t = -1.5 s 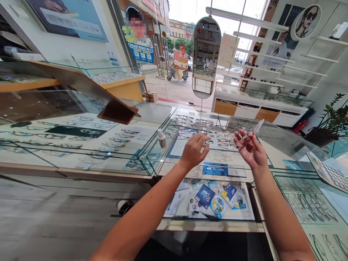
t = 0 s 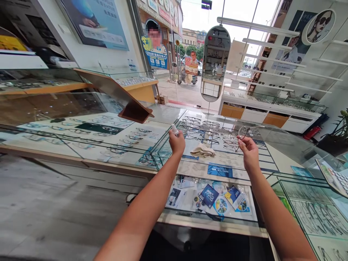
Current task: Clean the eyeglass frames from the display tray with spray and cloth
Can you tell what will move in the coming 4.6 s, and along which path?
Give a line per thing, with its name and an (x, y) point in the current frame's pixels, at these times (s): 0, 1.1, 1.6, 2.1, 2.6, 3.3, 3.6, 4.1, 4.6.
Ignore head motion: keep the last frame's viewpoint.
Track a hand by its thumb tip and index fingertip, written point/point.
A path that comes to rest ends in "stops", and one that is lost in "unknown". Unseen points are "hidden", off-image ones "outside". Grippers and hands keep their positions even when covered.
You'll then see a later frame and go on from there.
thin-rimmed eyeglasses: (243, 136) (227, 150) (225, 150) (219, 152) (225, 151) (232, 146) (233, 144) stops
small white spray bottle: (175, 131) (209, 145) (210, 146) (212, 147) (216, 154) (168, 129) (167, 132) stops
left hand: (181, 131)/(177, 131) (204, 127)/(210, 144) (210, 133)/(212, 146) (217, 143)/(212, 149) (223, 157)/(217, 157) (173, 133)/(169, 128) (171, 135)/(167, 128) (171, 133)/(160, 127) (207, 154)/(208, 151)
right hand: (238, 141)/(240, 140) (228, 147)/(229, 149) (226, 148)/(227, 150) (219, 153)/(221, 154) (226, 148)/(227, 151) (234, 144)/(233, 145) (237, 142)/(236, 143) stops

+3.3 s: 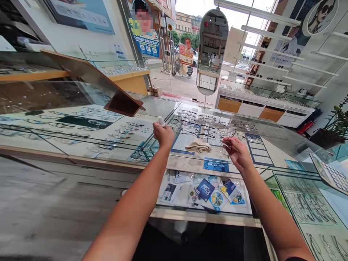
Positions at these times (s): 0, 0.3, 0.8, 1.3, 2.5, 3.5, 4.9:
beige cleaning cloth: (198, 146) (198, 146) (198, 146) (205, 148) (210, 153) (206, 157) (222, 160)
left hand: (167, 127)/(163, 122) (165, 129)/(160, 122) (164, 127)/(152, 120) (203, 149)/(205, 146) (216, 140)/(211, 143) (214, 137)/(210, 143) (226, 150)/(226, 152)

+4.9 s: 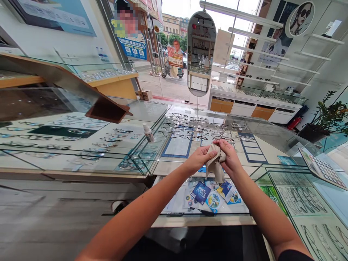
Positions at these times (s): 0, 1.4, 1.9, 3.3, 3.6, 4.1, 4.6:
thin-rimmed eyeglasses: (220, 147) (213, 152) (221, 151) (220, 149) (221, 149) (216, 149) (218, 146)
beige cleaning cloth: (215, 162) (207, 163) (211, 164) (211, 162) (211, 162) (207, 161) (206, 157)
left hand: (218, 151)/(219, 153) (217, 146)/(217, 150) (217, 152)/(220, 151) (218, 152)/(219, 151) (220, 156)/(220, 149) (217, 146)/(218, 148) (203, 133)/(209, 142)

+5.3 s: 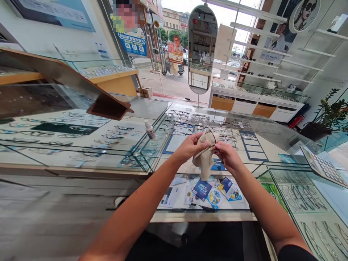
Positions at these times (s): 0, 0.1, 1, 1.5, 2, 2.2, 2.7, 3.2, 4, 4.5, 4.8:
thin-rimmed eyeglasses: (212, 146) (211, 147) (209, 150) (205, 152) (205, 151) (204, 155) (208, 148) (210, 148) (212, 141) (222, 135) (220, 136)
beige cleaning cloth: (204, 155) (203, 155) (204, 153) (200, 162) (201, 156) (198, 162) (204, 155) (206, 154) (201, 146) (208, 149) (196, 161)
left hand: (212, 144)/(211, 141) (213, 144)/(210, 141) (211, 144)/(208, 139) (206, 135)/(202, 144) (211, 143)/(205, 142) (208, 135)/(203, 144) (211, 144)/(208, 139) (201, 130)/(204, 137) (196, 125)/(206, 122) (203, 129)/(210, 127) (206, 135)/(206, 130)
right hand: (213, 145)/(215, 149) (212, 145)/(213, 149) (210, 147)/(209, 149) (206, 150)/(203, 153) (206, 151)/(205, 153) (203, 154)/(203, 155) (210, 147)/(208, 150) (214, 145)/(212, 148) (210, 144)/(210, 147) (220, 137)/(220, 140) (224, 135)/(224, 139)

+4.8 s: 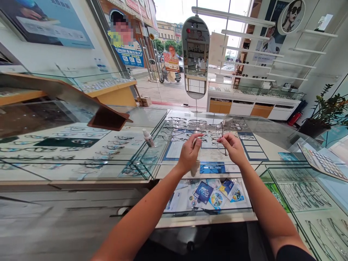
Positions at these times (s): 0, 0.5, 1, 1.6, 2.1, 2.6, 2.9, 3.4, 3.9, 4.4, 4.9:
thin-rimmed eyeglasses: (216, 139) (215, 150) (208, 104) (214, 108) (213, 106) (213, 103) (212, 102) stops
beige cleaning cloth: (195, 165) (188, 144) (178, 110) (171, 120) (166, 128) (168, 129) (167, 128) (166, 128) (162, 115) stops
left hand: (203, 139)/(203, 134) (215, 160)/(211, 140) (208, 115)/(191, 88) (207, 117)/(186, 93) (200, 114)/(187, 89) (196, 111)/(185, 91) (198, 112)/(184, 91) (197, 111)/(183, 91) (199, 109)/(179, 94) (204, 112)/(177, 92) (198, 108)/(179, 90)
right hand: (220, 137)/(221, 142) (220, 154)/(221, 158) (243, 119)/(232, 114) (234, 125)/(240, 101) (232, 119)/(246, 98) (232, 119)/(247, 100) (234, 118)/(245, 98) (234, 119)/(245, 100) (238, 116)/(241, 99) (230, 118)/(236, 101) (230, 119)/(238, 104)

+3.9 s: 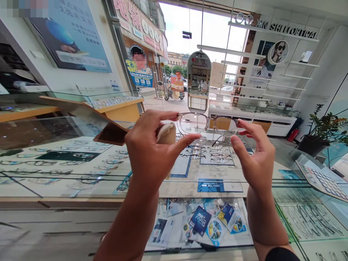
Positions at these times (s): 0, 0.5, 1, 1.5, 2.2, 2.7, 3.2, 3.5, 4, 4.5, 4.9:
thin-rimmed eyeglasses: (208, 126) (207, 125) (208, 125) (209, 125) (210, 124) (207, 121) (209, 123) (210, 124) (210, 126) (209, 124) (216, 143)
beige cleaning cloth: (166, 136) (166, 137) (167, 136) (171, 144) (177, 146) (174, 137) (176, 137) (177, 139) (178, 145) (181, 155) (183, 170)
left hand: (198, 131)/(182, 118) (202, 133)/(181, 117) (197, 130)/(182, 115) (198, 129)/(184, 114) (203, 130)/(188, 111) (204, 133)/(176, 108) (205, 134)/(180, 110) (207, 136)/(182, 111) (207, 134)/(183, 110) (191, 127)/(187, 118) (203, 140)/(206, 142)
right hand: (232, 136)/(235, 121) (226, 137)/(230, 122) (226, 138)/(232, 125) (226, 137)/(236, 125) (222, 142)/(235, 123) (230, 135)/(237, 116) (241, 129)/(238, 124) (242, 129)/(241, 129) (240, 130)/(241, 127) (232, 136)/(229, 121) (209, 151)/(207, 131)

